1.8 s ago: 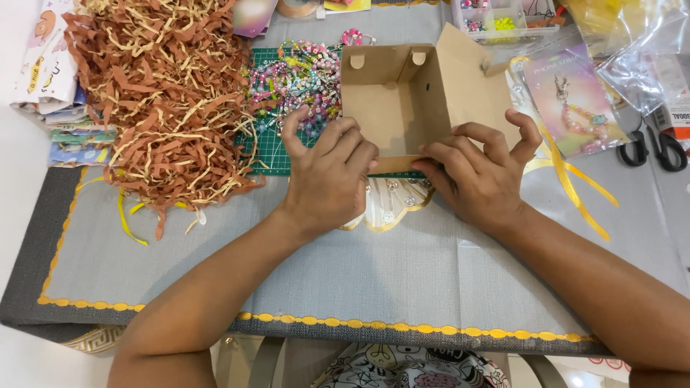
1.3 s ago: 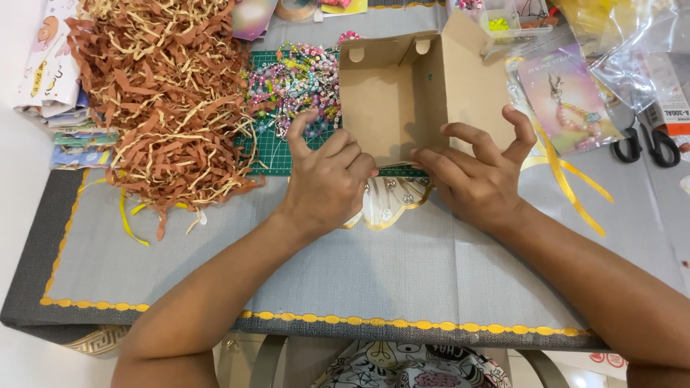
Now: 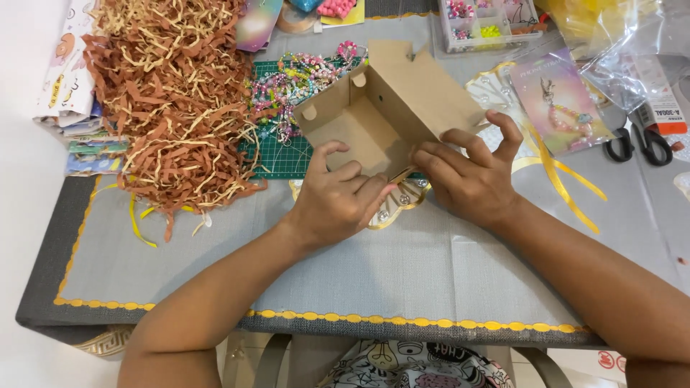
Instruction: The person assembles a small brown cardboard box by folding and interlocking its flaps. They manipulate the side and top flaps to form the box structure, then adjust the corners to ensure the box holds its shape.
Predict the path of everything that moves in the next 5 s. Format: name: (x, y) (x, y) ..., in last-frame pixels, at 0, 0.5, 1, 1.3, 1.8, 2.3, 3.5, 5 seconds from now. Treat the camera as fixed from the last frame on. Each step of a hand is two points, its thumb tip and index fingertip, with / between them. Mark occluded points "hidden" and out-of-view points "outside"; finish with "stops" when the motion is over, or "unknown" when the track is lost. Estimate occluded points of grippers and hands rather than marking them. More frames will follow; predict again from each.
small brown cardboard box: (388, 116) (388, 116) (405, 134) (413, 139) (419, 150) (433, 136) (429, 141) (433, 137)
left hand: (395, 181)/(376, 183) (418, 181)/(413, 174) (326, 71)/(308, 41) (333, 83)/(368, 92) (375, 121)/(380, 117) (386, 124)/(375, 152) (377, 128)/(353, 157) (386, 41)/(389, 44)
right hand: (420, 149)/(420, 157) (465, 111)/(450, 139) (481, 104)/(467, 94) (522, 93)/(474, 77) (484, 105)/(459, 106) (483, 95)/(476, 111) (506, 42)/(491, 52) (514, 80)/(486, 74)

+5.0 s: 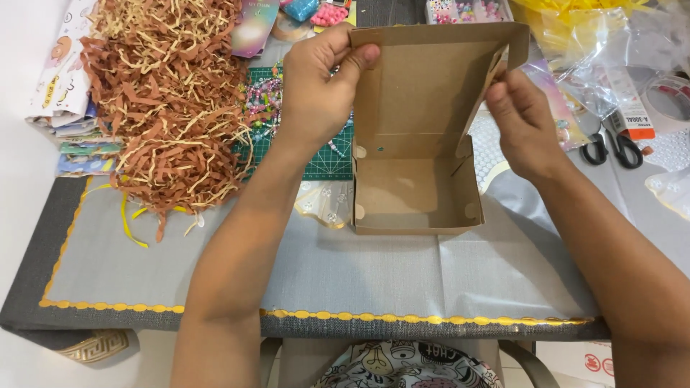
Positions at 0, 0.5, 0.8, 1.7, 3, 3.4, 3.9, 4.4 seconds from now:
small brown cardboard box: (420, 140) (422, 141) (420, 136) (409, 123) (407, 115) (412, 119) (417, 132) (417, 131)
left hand: (376, 50)/(379, 53) (381, 52)/(395, 47) (378, 48)/(385, 47) (347, 104)/(354, 94) (365, 62)/(331, 90) (367, 69)/(341, 96) (385, 63)/(354, 82) (376, 51)/(377, 67)
right hand: (495, 88)/(470, 82) (511, 63)/(504, 34) (497, 42)/(508, 47) (451, 93)/(459, 95) (443, 99)/(468, 112) (473, 64)/(467, 72) (488, 52)/(500, 62) (498, 46)/(498, 58)

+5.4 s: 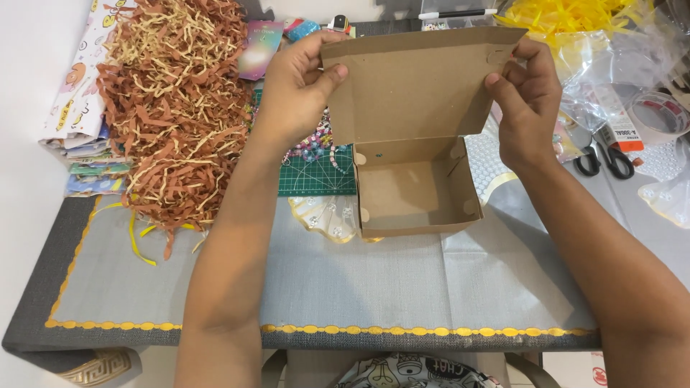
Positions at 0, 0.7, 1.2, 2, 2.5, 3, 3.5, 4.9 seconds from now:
small brown cardboard box: (415, 140) (418, 144) (419, 149) (430, 178) (417, 166) (409, 159) (412, 154) (406, 128)
left hand: (344, 71)/(350, 44) (326, 85)/(360, 71) (387, 81)/(364, 63) (410, 118)/(417, 140) (406, 100)/(396, 124) (382, 89)/(393, 116) (346, 90)/(357, 103) (338, 86)/(329, 76)
right hand: (491, 75)/(505, 57) (489, 66)/(517, 56) (484, 73)/(528, 69) (485, 112)/(456, 132) (462, 91)/(473, 112) (461, 92)/(472, 96) (475, 84)/(493, 89) (523, 50)/(518, 58)

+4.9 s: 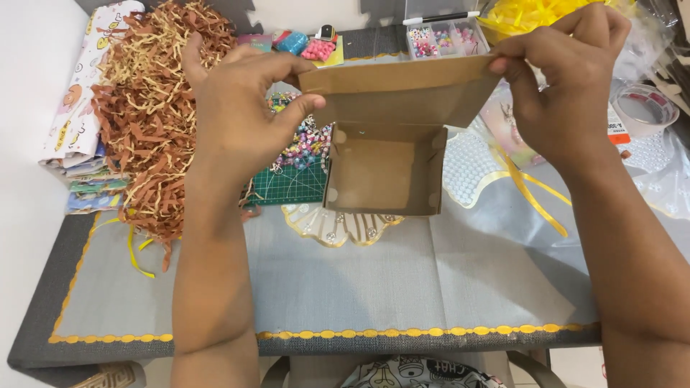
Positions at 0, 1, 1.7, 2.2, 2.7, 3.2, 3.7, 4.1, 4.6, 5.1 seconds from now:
small brown cardboard box: (390, 131) (419, 154) (413, 165) (393, 157) (406, 170) (396, 165) (408, 165) (410, 166) (392, 154) (395, 148)
left hand: (321, 95)/(312, 86) (389, 128)/(388, 66) (353, 93)/(364, 60) (335, 84)/(330, 53) (330, 84)/(374, 61) (346, 68)/(349, 85) (364, 83)/(374, 78) (367, 85)/(373, 80) (349, 83)/(330, 103) (352, 115)/(347, 125)
right hand: (501, 51)/(496, 59) (482, 56)/(503, 78) (482, 68)/(524, 23) (471, 92)/(458, 55) (459, 86)/(466, 70) (474, 70)/(465, 63) (478, 68)/(468, 73) (485, 68)/(476, 71) (434, 110)/(434, 102) (419, 121)/(426, 114)

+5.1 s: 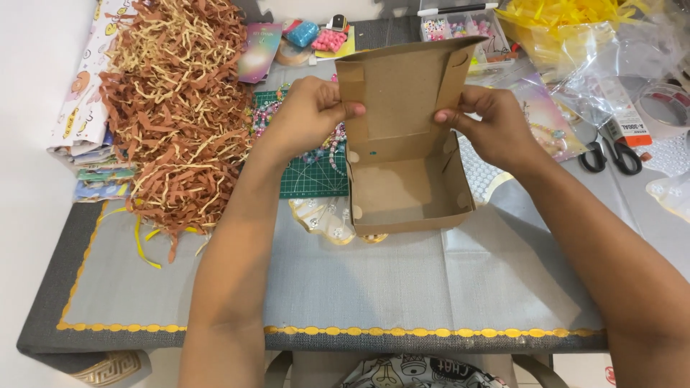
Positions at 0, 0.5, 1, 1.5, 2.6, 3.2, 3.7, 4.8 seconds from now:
small brown cardboard box: (405, 144) (406, 137) (397, 138) (400, 135) (397, 136) (405, 129) (414, 134) (422, 134)
left hand: (363, 110)/(357, 120) (363, 128)/(356, 136) (366, 79)/(367, 85) (360, 66)/(357, 77) (346, 54)/(354, 51) (349, 63)/(362, 58) (374, 59)/(373, 52) (378, 53)/(381, 62)
right hand: (432, 117)/(438, 111) (429, 116)/(430, 114) (433, 126)/(462, 144) (434, 124)/(444, 146) (463, 82)/(459, 70) (460, 34)/(456, 30) (475, 46)/(477, 33) (481, 41)/(476, 33)

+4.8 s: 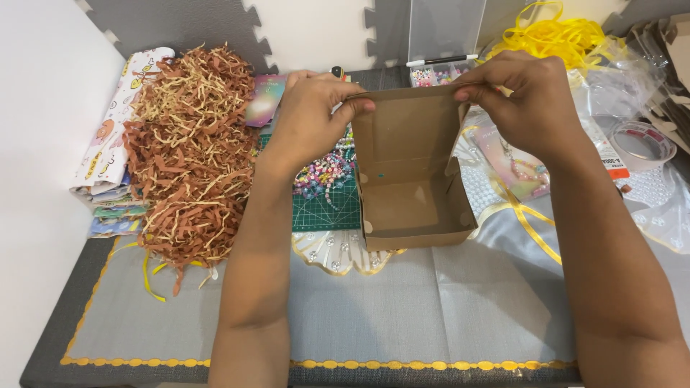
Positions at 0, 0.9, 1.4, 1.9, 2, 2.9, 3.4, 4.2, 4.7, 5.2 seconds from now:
small brown cardboard box: (412, 170) (402, 164) (399, 163) (403, 167) (403, 166) (407, 163) (411, 166) (407, 169) (406, 166) (397, 170)
left hand: (369, 102)/(372, 109) (348, 119)/(340, 46) (318, 114)/(339, 74) (352, 82)/(359, 75) (381, 108)/(348, 78) (310, 99)/(354, 97) (380, 106)/(384, 95) (374, 115)/(377, 126) (366, 111)/(355, 124) (353, 124)/(363, 72)
right hand: (459, 90)/(454, 84) (421, 121)/(460, 59) (464, 95)/(470, 83) (448, 87)/(476, 69) (452, 83)/(458, 73) (467, 65)/(448, 77) (438, 85)/(440, 75) (447, 99)/(445, 100) (458, 85)/(460, 78) (432, 120)/(464, 76)

